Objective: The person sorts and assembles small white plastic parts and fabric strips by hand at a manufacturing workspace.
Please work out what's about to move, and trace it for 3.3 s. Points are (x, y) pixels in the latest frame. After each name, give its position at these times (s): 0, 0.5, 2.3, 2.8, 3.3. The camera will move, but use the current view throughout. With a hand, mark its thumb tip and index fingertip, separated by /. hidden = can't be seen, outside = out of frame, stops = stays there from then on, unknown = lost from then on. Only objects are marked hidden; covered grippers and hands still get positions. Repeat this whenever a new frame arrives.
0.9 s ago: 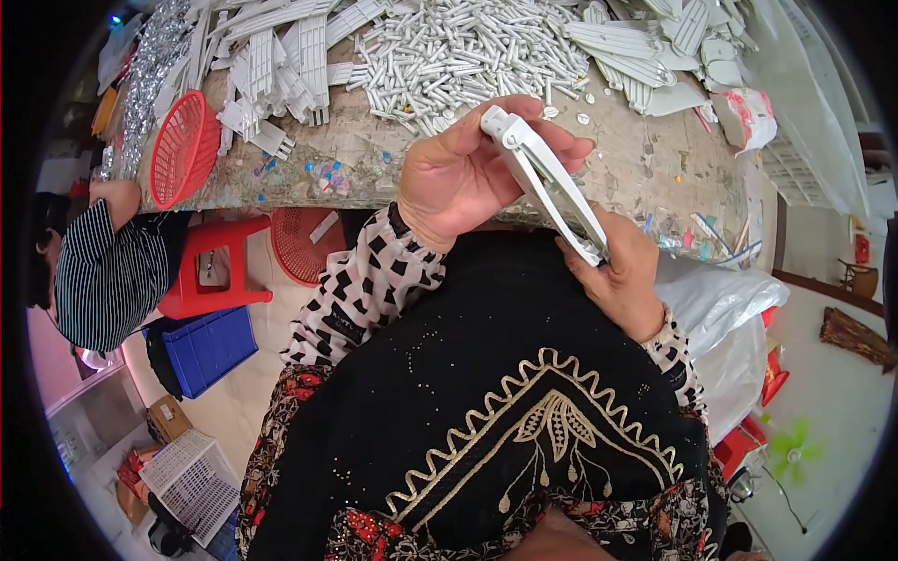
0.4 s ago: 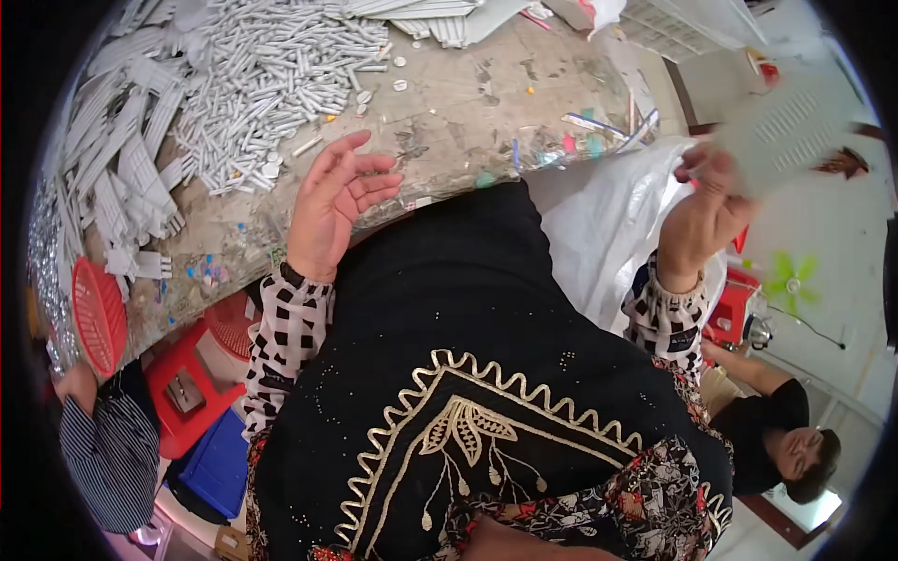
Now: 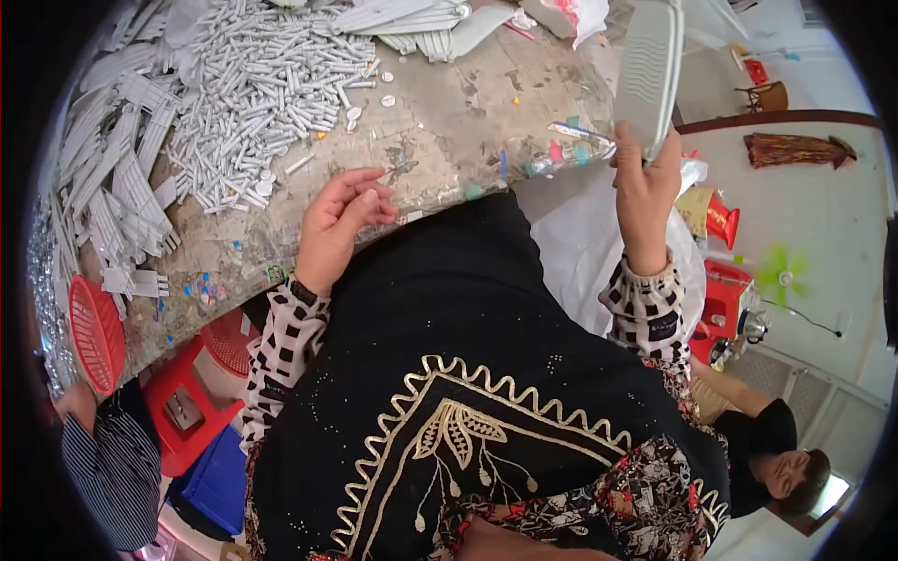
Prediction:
white folding plastic assembly: (650, 77) (426, 48) (250, 216) stops
left hand: (369, 193)/(380, 173) (382, 203)/(387, 190) (315, 231)/(297, 214) stops
right hand: (620, 131)/(633, 124) (437, 124)/(446, 99) (310, 235)/(286, 207) stops

